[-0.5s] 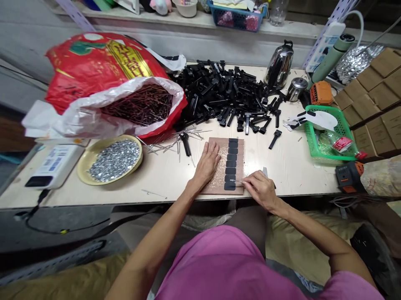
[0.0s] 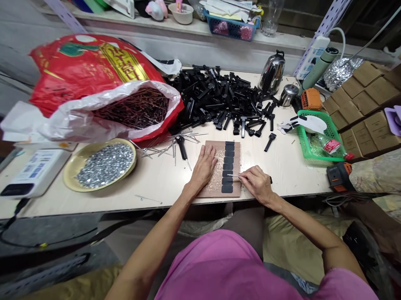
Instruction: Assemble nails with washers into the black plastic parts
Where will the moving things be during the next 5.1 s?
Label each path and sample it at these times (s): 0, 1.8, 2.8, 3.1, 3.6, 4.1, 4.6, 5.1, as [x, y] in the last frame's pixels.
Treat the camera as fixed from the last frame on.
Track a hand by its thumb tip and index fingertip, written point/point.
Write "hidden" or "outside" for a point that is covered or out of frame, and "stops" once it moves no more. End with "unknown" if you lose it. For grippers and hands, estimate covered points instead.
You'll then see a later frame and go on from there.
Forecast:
black plastic T-shaped part: [182, 147] [173, 143] hidden hidden hidden hidden hidden hidden
thin metal nail: [234, 176] hidden [154, 152] [149, 149] [139, 149] [160, 149] [175, 150] [183, 150]
left hand: [215, 159]/[216, 149] [175, 147]/[175, 155] [113, 158]/[121, 159] [103, 156]/[110, 158] [119, 142]/[126, 147] [142, 143]/[144, 147] [162, 146]/[162, 148] [177, 147]/[176, 149]
right hand: [241, 175]/[239, 177] [204, 213]/[201, 212] [160, 153]/[156, 154] [156, 150]/[150, 152] [150, 153]/[143, 153] [167, 151]/[164, 151] [181, 149]/[181, 152] [188, 151]/[192, 152]

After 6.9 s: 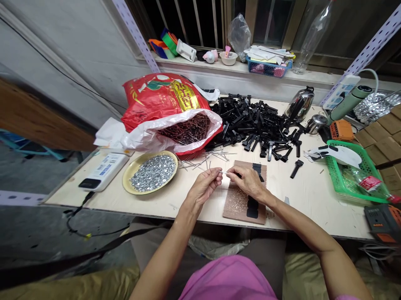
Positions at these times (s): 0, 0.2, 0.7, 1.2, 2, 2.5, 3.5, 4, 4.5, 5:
black plastic T-shaped part: hidden [263, 180] [239, 175] [223, 192] [223, 172] [226, 184] [202, 189] [226, 200] [267, 163] [252, 151]
thin metal nail: [224, 172] [225, 175] [229, 167] [231, 163] [235, 165] hidden hidden hidden hidden hidden
left hand: [223, 170]/[220, 171] [226, 172]/[221, 174] [229, 169]/[227, 169] [233, 167]/[230, 170] [236, 166]/[235, 166] [228, 159]/[227, 162] [239, 177]/[239, 183] [231, 173]/[232, 174] [249, 180]/[248, 180] [233, 185]/[231, 188]
right hand: [227, 174]/[226, 177] [230, 176]/[230, 181] [229, 170]/[229, 176] [232, 157]/[227, 163] [239, 163]/[235, 162] [236, 161]/[231, 154] [241, 177]/[241, 176] [241, 188]/[230, 185] [253, 157]/[253, 169] [240, 145]/[247, 160]

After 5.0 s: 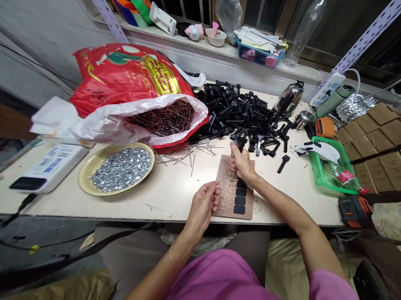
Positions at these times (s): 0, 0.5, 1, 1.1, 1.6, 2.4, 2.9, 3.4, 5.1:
black plastic T-shaped part: [241, 146] [226, 155] [206, 184] [209, 184] hidden hidden hidden hidden hidden
thin metal nail: hidden hidden hidden hidden hidden [233, 167] [233, 174] [236, 178] [229, 169]
left hand: [221, 182]/[218, 184] [214, 178]/[212, 179] [186, 183]/[182, 181] [187, 183]/[184, 181] [226, 179]/[227, 184] [222, 171]/[226, 173] [231, 179]/[236, 182] [238, 182]/[241, 187] [227, 171]/[227, 174]
right hand: [228, 139]/[235, 154] [211, 155]/[221, 165] [203, 188]/[206, 192] [202, 184]/[208, 188] [239, 139]/[238, 161] [242, 169]/[234, 163] [237, 172]/[230, 170] [239, 172]/[235, 177] [236, 168]/[234, 169]

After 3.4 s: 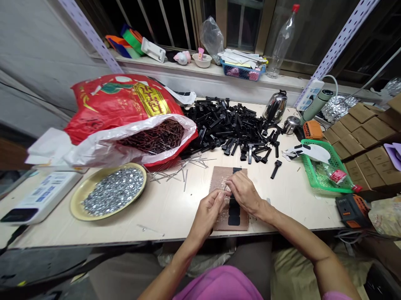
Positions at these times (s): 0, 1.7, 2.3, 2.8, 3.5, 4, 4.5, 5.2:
thin metal nail: [225, 187] [220, 179] [214, 170] [228, 174] [212, 180] [206, 182] [209, 184] [213, 183]
left hand: [225, 192]/[231, 197] [217, 181]/[219, 185] [213, 170]/[217, 169] [188, 183]/[192, 180] [197, 183]/[199, 186] [199, 178]/[196, 181] [202, 178]/[200, 181] [209, 181]/[207, 181]
right hand: [226, 182]/[224, 186] [228, 178]/[226, 179] [217, 175]/[215, 177] [232, 175]/[230, 178] [219, 180]/[216, 183] [213, 183]/[212, 184] [215, 181]/[215, 184] [219, 182]/[219, 185]

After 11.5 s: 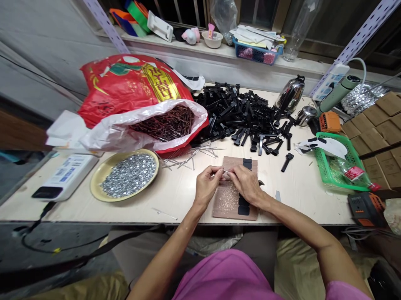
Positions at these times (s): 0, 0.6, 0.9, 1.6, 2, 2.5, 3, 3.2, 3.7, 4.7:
left hand: [225, 169]/[223, 170] [223, 170]/[222, 170] [221, 167]/[223, 169] [227, 171]/[223, 171] [223, 169]/[220, 170] [220, 169]/[217, 169] [218, 169]/[215, 168] [218, 168]/[215, 168] [219, 167]/[217, 168] [231, 184]/[231, 169]
right hand: [228, 173]/[229, 177] [227, 171]/[228, 178] [230, 171]/[230, 176] [230, 172]/[228, 176] [226, 173]/[224, 174] [223, 172]/[221, 172] [223, 172]/[223, 171] [227, 169]/[225, 174] [226, 171]/[225, 174] [256, 161]/[256, 165]

